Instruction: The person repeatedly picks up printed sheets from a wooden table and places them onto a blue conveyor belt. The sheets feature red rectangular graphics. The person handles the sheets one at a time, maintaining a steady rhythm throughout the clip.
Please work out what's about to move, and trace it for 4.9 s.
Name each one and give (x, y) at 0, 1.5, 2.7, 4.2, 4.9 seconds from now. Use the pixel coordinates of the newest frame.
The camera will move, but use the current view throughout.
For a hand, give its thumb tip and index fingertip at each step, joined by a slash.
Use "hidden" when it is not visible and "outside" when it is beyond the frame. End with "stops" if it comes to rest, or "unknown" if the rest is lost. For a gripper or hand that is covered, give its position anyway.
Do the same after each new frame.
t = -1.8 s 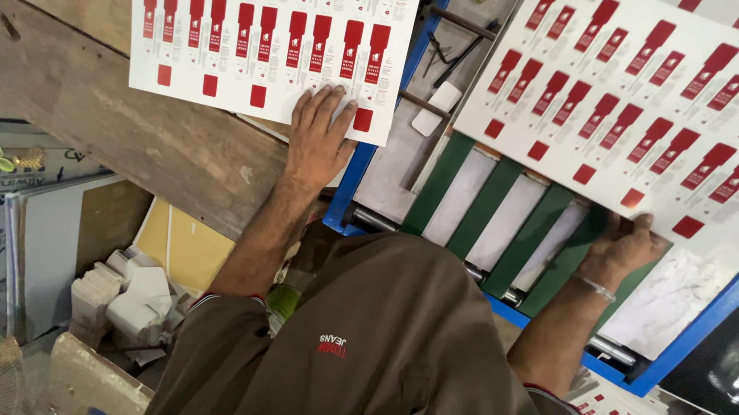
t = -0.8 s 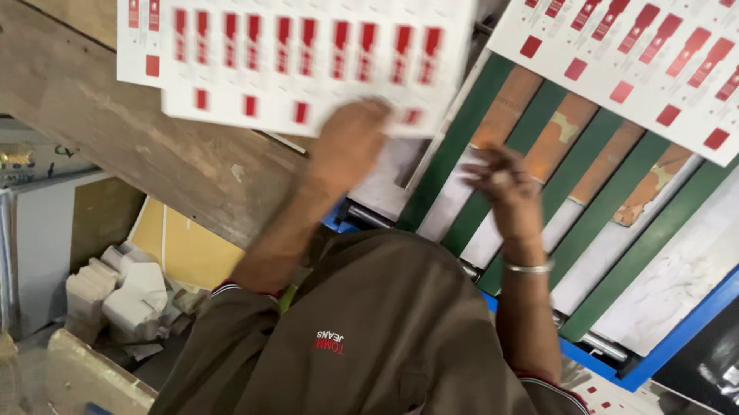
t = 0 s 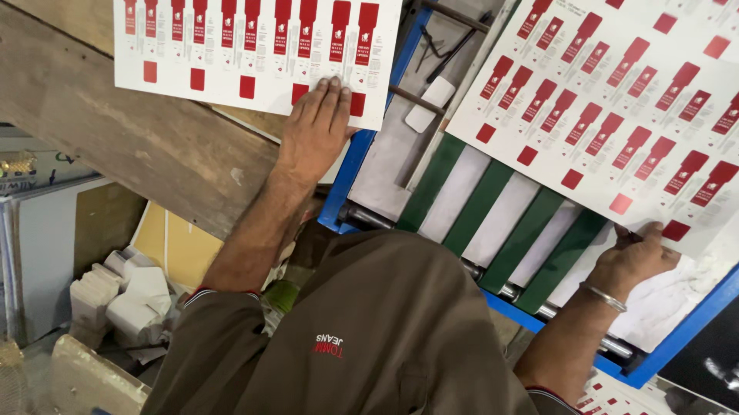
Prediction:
white sheet with red print: (624, 110) (721, 83) hidden hidden hidden
white sheet with red print: (256, 35) (531, 79) (645, 42) (645, 42) hidden
white sheet with red print: hidden (244, 31) (254, 41) (598, 128) (624, 76)
left hand: (356, 131)/(347, 87) (387, 155)/(373, 104) (342, 147)/(340, 108) (351, 130)/(359, 111) (340, 145)/(346, 114)
right hand: (661, 223)/(667, 222) (619, 169)/(643, 150) (625, 200)/(625, 191) (652, 225)/(654, 229) (685, 182)/(669, 161)

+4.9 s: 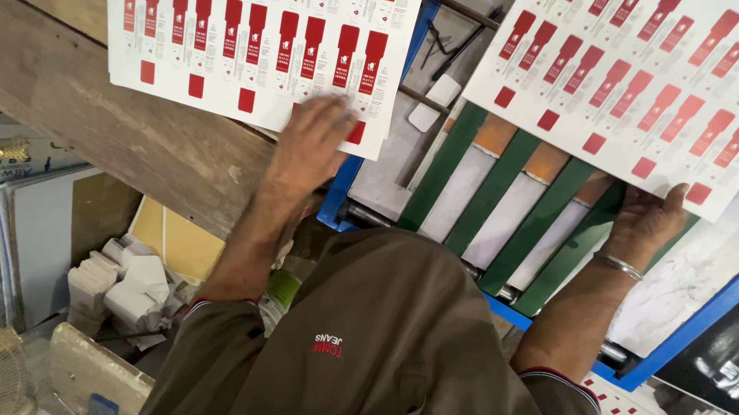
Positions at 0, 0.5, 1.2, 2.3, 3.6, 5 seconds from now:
white sheet with red print: (635, 75) (660, 46) hidden hidden hidden hidden
white sheet with red print: (261, 46) (289, 41) (628, 115) (675, 46) (675, 46) hidden
white sheet with red print: hidden (124, 36) (124, 36) (257, 27) (606, 125) (694, 24)
white sheet with red print: hidden hidden hidden hidden (265, 47) (624, 118)
left hand: (341, 143)/(348, 112) (338, 127)/(346, 91) (354, 134)/(350, 90) (322, 113)/(333, 85) (351, 141)/(358, 112) (351, 126)/(354, 100)
right hand: (691, 185)/(676, 163) (554, 168)/(550, 149) (680, 219)/(691, 222) (565, 176)/(561, 169) (652, 226)/(662, 218) (665, 225)/(682, 228)

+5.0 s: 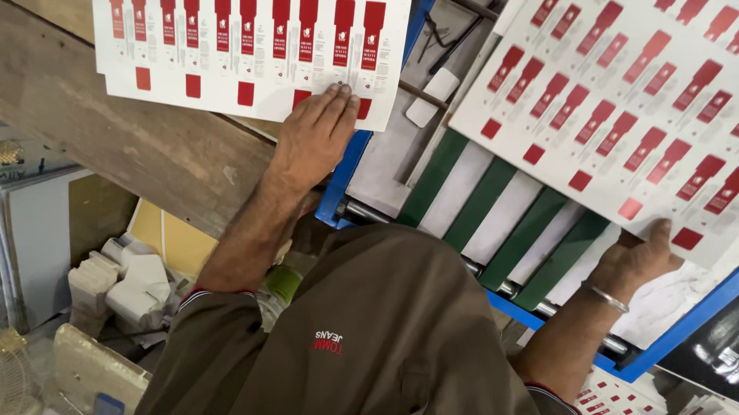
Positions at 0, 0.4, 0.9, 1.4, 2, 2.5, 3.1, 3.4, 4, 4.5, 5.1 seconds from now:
white sheet with red print: (629, 113) (600, 139) (620, 104) (638, 68) hidden hidden hidden hidden hidden hidden hidden
white sheet with red print: (248, 35) (248, 35) (248, 35) (283, 36) (597, 89) (608, 137) (634, 88) (634, 88) hidden hidden hidden
white sheet with red print: hidden hidden hidden hidden (256, 40) (256, 40) (258, 38) (334, 57) (622, 110) (596, 144) (640, 97)
left hand: (350, 123)/(352, 97) (354, 136)/(358, 108) (339, 130)/(342, 99) (343, 121)/(352, 80) (376, 153)/(365, 105) (361, 136)/(362, 104) (349, 127)/(353, 89) (420, 150)/(429, 128) (372, 138)/(361, 85) (354, 125)/(358, 95) (349, 135)/(353, 113)
right hand: (670, 221)/(687, 224) (637, 238)/(655, 240) (627, 204)/(619, 193) (524, 180)/(522, 160) (649, 192)/(676, 184) (639, 241)/(648, 243) (599, 205)/(589, 194) (494, 195)/(492, 168) (674, 219)/(695, 215) (641, 245)/(661, 236) (609, 215)/(597, 202)

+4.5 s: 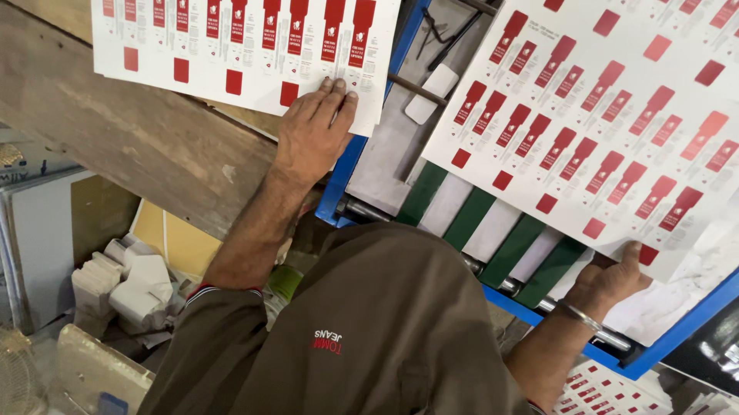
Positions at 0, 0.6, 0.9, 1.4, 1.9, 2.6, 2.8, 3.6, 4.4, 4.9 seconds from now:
white sheet with red print: (589, 138) (629, 88) (629, 88) (629, 88) (629, 88) hidden hidden hidden hidden hidden
white sheet with red print: (242, 30) (242, 29) (228, 23) (380, 69) (606, 126) (610, 116) (617, 96) (637, 54) hidden hidden
white sheet with red print: hidden hidden hidden (244, 32) (244, 32) (244, 32) (244, 32) (346, 73) (619, 124) (608, 105)
left hand: (349, 123)/(352, 91) (344, 132)/(347, 111) (289, 105)/(301, 74) (450, 190)/(448, 148) (346, 122)/(353, 97) (348, 118)/(344, 86) (350, 121)/(345, 88) (435, 172)/(442, 142) (346, 128)/(337, 89) (342, 131)/(338, 96)
right hand: (637, 242)/(657, 233) (605, 212)/(593, 200) (578, 198)/(571, 188) (483, 161)/(500, 127) (669, 230)/(682, 234) (664, 218)/(668, 205) (632, 203)/(642, 190) (462, 175)/(459, 139) (671, 244)/(683, 247) (672, 211)/(674, 200)

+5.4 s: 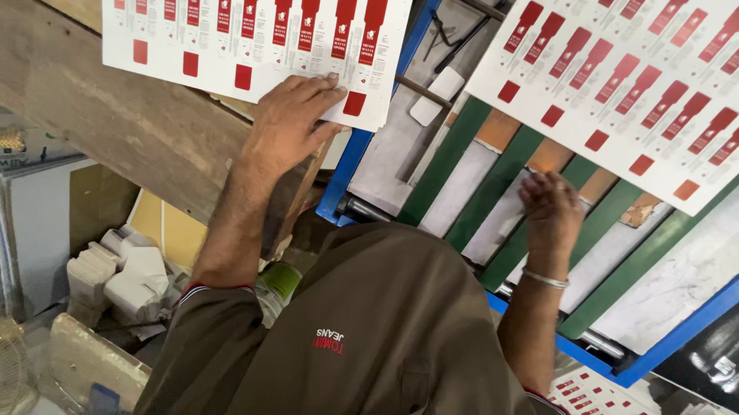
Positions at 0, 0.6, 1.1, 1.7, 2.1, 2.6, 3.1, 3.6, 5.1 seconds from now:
white sheet with red print: (252, 29) (370, 72) (475, 70) (637, 104) (654, 90) outside outside outside hidden
white sheet with red print: hidden hidden (270, 33) (255, 16) (250, 23) (244, 22) (497, 88) (638, 132) outside
white sheet with red print: hidden hidden hidden hidden hidden hidden (233, 19) (233, 19) (459, 157)
left hand: (339, 129)/(338, 91) (436, 194)/(450, 165) (362, 129)/(365, 104) (344, 107)/(345, 80) (345, 107)/(346, 83) (329, 126)/(332, 101) (396, 169)/(386, 123) (340, 120)/(330, 85) (500, 245)/(513, 234)
right hand: (558, 184)/(552, 178) (442, 221)/(439, 170) (565, 160)/(598, 136) (682, 217)/(698, 210) (702, 199)/(701, 183) (637, 175)/(633, 173) (584, 185)/(613, 157) (655, 233)/(674, 230) (515, 215)/(511, 190)

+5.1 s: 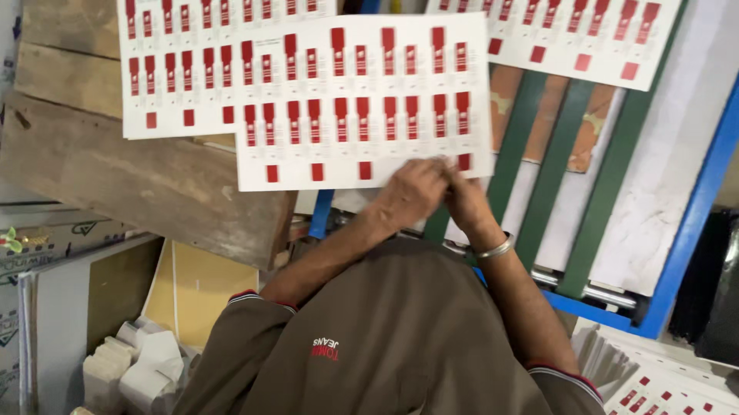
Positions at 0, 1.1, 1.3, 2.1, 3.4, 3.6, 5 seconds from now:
white sheet with red print: (364, 101) (515, 19) outside outside hidden hidden hidden
white sheet with red print: (208, 55) (208, 55) (208, 55) (208, 55) (549, 3) outside outside
white sheet with red print: hidden hidden hidden hidden (228, 18) (228, 18) (524, 15)
left hand: (441, 185)/(445, 170) (299, 113)/(297, 86) (305, 117)/(302, 86) (309, 111)/(301, 77) (310, 101)/(307, 73) (311, 109)/(307, 76) (312, 99)/(313, 74)
right hand: (448, 162)/(444, 150) (612, 97)/(617, 86) (606, 87)/(600, 75) (608, 36)/(618, 14) (618, 82)/(637, 79) (615, 63)/(619, 52) (601, 112)/(621, 108)

